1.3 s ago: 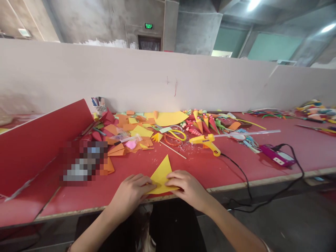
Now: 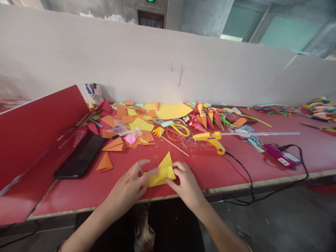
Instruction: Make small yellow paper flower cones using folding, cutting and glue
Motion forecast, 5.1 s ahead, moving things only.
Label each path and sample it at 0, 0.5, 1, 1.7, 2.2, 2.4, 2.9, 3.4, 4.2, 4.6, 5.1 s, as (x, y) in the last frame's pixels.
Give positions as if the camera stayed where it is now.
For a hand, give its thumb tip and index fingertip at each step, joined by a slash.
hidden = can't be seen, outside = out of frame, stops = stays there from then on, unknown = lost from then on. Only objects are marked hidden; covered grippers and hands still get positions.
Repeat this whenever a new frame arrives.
yellow paper sheet: (163, 172) (162, 172) (161, 172) (163, 173) (158, 177) (157, 182) (166, 172) (163, 173) (162, 174) (162, 177) (163, 178)
yellow paper strip: hidden hidden hidden hidden hidden hidden hidden hidden (170, 169) (176, 171) (194, 178)
left hand: (144, 182)/(157, 172) (139, 195)/(154, 187) (137, 207)/(151, 188) (129, 200)/(146, 189) (133, 202)/(144, 180) (140, 185)/(147, 167) (154, 175)/(157, 167) (156, 174)/(158, 161) stops
right hand: (168, 178)/(169, 178) (169, 177)/(169, 173) (155, 202)/(150, 188) (185, 191)/(180, 181) (166, 183)/(157, 170) (167, 174)/(158, 175) (172, 157)/(164, 162) (167, 162)/(164, 161) (171, 167)/(169, 168) (179, 171)/(175, 173) (195, 173)/(190, 174)

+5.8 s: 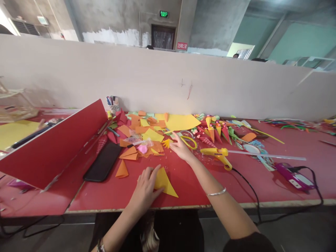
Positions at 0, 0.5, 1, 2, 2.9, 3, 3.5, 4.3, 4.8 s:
yellow paper sheet: (164, 183) (163, 182) (159, 190) (163, 179) stops
left hand: (160, 186)/(160, 167) (150, 192)/(159, 193) (147, 201)/(156, 196) (153, 184)/(151, 188) (152, 187)/(162, 178) (151, 188)/(162, 178) (146, 189)/(163, 176) (146, 190)/(163, 176) (149, 188)/(162, 162)
right hand: (172, 144)/(172, 133) (187, 189)/(166, 185) (171, 195)/(168, 196) (173, 178)/(176, 184) (175, 175)/(176, 182) (175, 175)/(176, 182) (159, 191)/(154, 184) (182, 194)/(178, 184) (173, 186)/(174, 169)

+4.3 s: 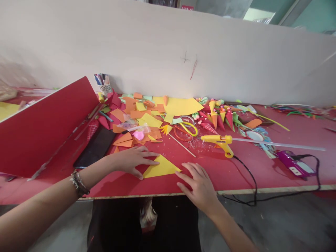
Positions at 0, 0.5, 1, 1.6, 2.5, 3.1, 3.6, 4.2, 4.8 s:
yellow paper sheet: (162, 167) (160, 166) (160, 173) (158, 168) (161, 161) (161, 158) (161, 156) (161, 160) (161, 162)
left hand: (142, 178)/(160, 164) (145, 176)/(159, 150) (151, 181)/(158, 175) (144, 177)/(151, 173) (149, 169)/(149, 162) (154, 163)/(152, 158) (154, 165)/(155, 164) (157, 169)/(157, 171) (161, 171)/(163, 168)
right hand: (179, 182)/(176, 172) (170, 174)/(172, 157) (171, 178)/(162, 171) (177, 174)/(174, 165) (174, 170)/(173, 173) (172, 164)/(177, 150) (165, 165)/(163, 164) (163, 169)/(161, 168) (163, 170)/(162, 170)

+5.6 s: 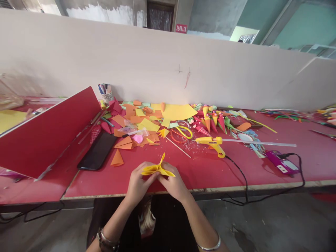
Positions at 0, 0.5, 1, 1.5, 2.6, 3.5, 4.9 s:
left hand: (158, 171)/(158, 170) (156, 169)/(156, 168) (159, 167)/(156, 178) (157, 166)/(153, 176) (160, 169)/(155, 177) (156, 163)/(158, 174) (163, 172)/(161, 178)
right hand: (158, 173)/(154, 173) (162, 167)/(160, 165) (164, 166)/(166, 160) (163, 164)/(161, 171) (162, 169)/(160, 178) (164, 178)/(161, 170) (166, 169)/(164, 166)

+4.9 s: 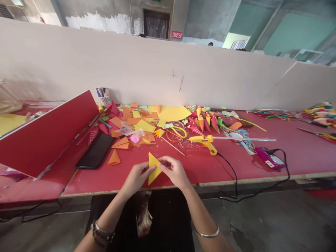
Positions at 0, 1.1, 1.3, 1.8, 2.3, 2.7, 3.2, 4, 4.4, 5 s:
left hand: (157, 168)/(155, 174) (153, 166)/(156, 161) (150, 165)/(154, 166) (146, 166)/(147, 159) (154, 175)/(153, 172) (153, 171)/(150, 176) (152, 170)/(150, 177) (155, 202)/(158, 170) (153, 203)/(158, 171) (147, 199)/(158, 171)
right hand: (160, 165)/(158, 163) (162, 166)/(155, 163) (158, 173)/(155, 158) (162, 170)/(159, 170) (162, 172)/(160, 172) (161, 169)/(160, 169) (159, 168)/(162, 170) (158, 168)/(161, 169) (158, 167)/(161, 168) (164, 166)/(163, 168)

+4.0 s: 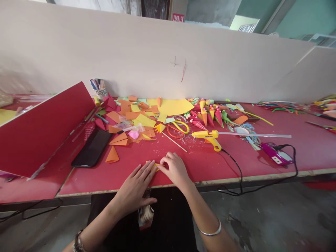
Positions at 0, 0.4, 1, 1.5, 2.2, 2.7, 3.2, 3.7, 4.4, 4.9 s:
yellow paper sheet: (156, 167) (154, 165) (155, 166) (157, 167) (155, 161) (153, 159) (155, 159) (154, 159) (153, 158) (152, 157)
thin wooden stick: (174, 141) (174, 141) (174, 141) (174, 141) (171, 145) (162, 160) (164, 158) (165, 158) hidden hidden
small pleated yellow paper cone: (160, 128) (160, 128) (160, 128) (160, 128) (160, 128) (160, 128) (159, 130) (159, 135) (159, 142) (159, 142)
left hand: (156, 201)/(159, 168) (153, 202)/(159, 169) (147, 198)/(158, 169) (145, 193)/(158, 170) (152, 175)/(157, 160) (152, 169)/(159, 162) (154, 162)/(158, 160) (154, 162)/(157, 160) (153, 163)/(155, 161) (153, 161)/(151, 163)
right hand: (158, 165)/(162, 166) (158, 164)/(162, 165) (165, 164)/(164, 165) (171, 155)/(167, 154) (184, 153)/(184, 151) (170, 160)/(168, 160) (166, 131)/(160, 125) (164, 139)/(162, 138) (157, 162)/(157, 162) (157, 162)/(157, 163)

